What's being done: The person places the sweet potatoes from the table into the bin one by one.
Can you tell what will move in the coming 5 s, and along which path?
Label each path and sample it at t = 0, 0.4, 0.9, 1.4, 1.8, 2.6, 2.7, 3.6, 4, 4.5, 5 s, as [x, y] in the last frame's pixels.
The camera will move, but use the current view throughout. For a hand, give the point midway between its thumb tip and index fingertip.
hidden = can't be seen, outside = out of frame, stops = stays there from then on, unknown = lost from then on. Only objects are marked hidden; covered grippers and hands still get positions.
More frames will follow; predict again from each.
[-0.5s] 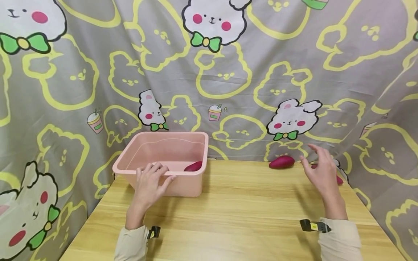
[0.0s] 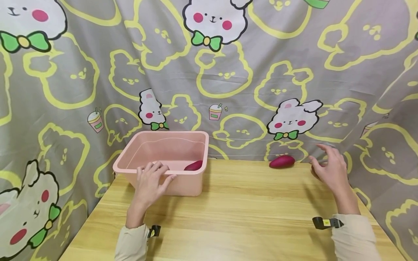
purple sweet potato: [328, 175] [328, 175] [328, 175] [324, 173] [323, 173] [322, 174] [322, 174] [326, 172] [328, 171] [333, 166] [336, 164]
right hand: [317, 152] [322, 154] [322, 160] [320, 167] [320, 169] [323, 173] [322, 173] [326, 170] [330, 169] [334, 165] [337, 162]

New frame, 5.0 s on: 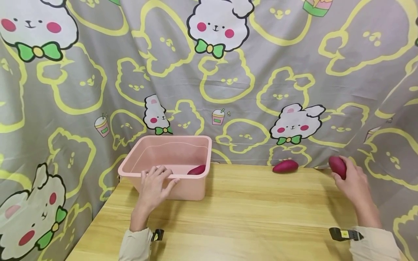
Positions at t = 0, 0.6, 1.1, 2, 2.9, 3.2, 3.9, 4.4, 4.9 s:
purple sweet potato: [340, 168] [344, 167] [344, 168] [347, 168] [338, 166] [335, 165] [329, 164] [323, 163] [315, 163]
right hand: [340, 166] [346, 165] [344, 165] [348, 164] [339, 162] [336, 162] [328, 160] [323, 160] [313, 161]

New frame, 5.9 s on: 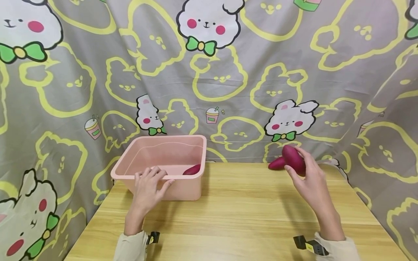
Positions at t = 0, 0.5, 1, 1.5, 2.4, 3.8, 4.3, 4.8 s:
purple sweet potato: [295, 160] [287, 162] [279, 163] [274, 163] [260, 167] [226, 164] [218, 159] [205, 156]
right hand: [293, 159] [285, 160] [278, 161] [273, 162] [259, 167] [226, 165] [217, 158] [206, 156]

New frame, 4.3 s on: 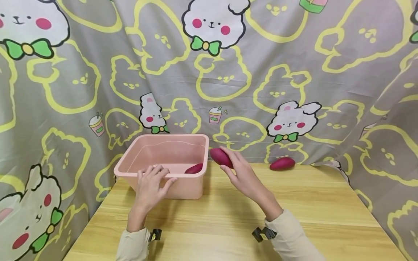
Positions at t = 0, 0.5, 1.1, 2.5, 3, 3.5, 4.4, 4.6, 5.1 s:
purple sweet potato: [223, 158] [212, 155] [202, 156] [192, 160] [191, 163] [167, 171] stops
right hand: [220, 158] [209, 155] [199, 157] [190, 158] [189, 160] [190, 161] [217, 157] [224, 159] [242, 160]

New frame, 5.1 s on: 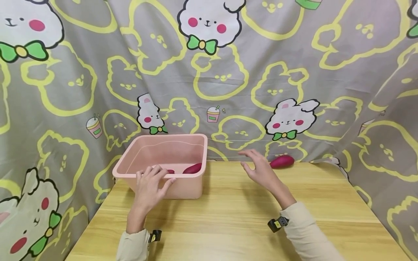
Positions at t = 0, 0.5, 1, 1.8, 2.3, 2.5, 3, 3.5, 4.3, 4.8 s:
right hand: [241, 159] [255, 157] [266, 156] [278, 161] [282, 164] [282, 165] [283, 166] [283, 163] [281, 162] [285, 162]

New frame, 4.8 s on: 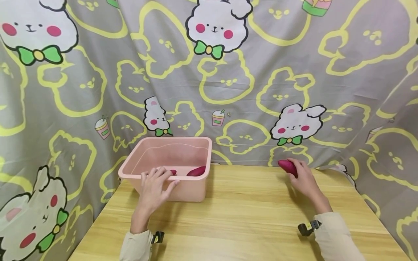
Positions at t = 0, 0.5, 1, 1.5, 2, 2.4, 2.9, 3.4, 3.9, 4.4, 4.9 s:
purple sweet potato: [289, 168] [293, 166] [296, 167] [296, 168] [297, 168] [298, 167] [298, 166] [296, 164] [290, 163] [284, 163] [275, 165]
right hand: [290, 167] [293, 164] [297, 165] [297, 166] [298, 165] [299, 165] [299, 163] [297, 162] [293, 162] [285, 162] [276, 164]

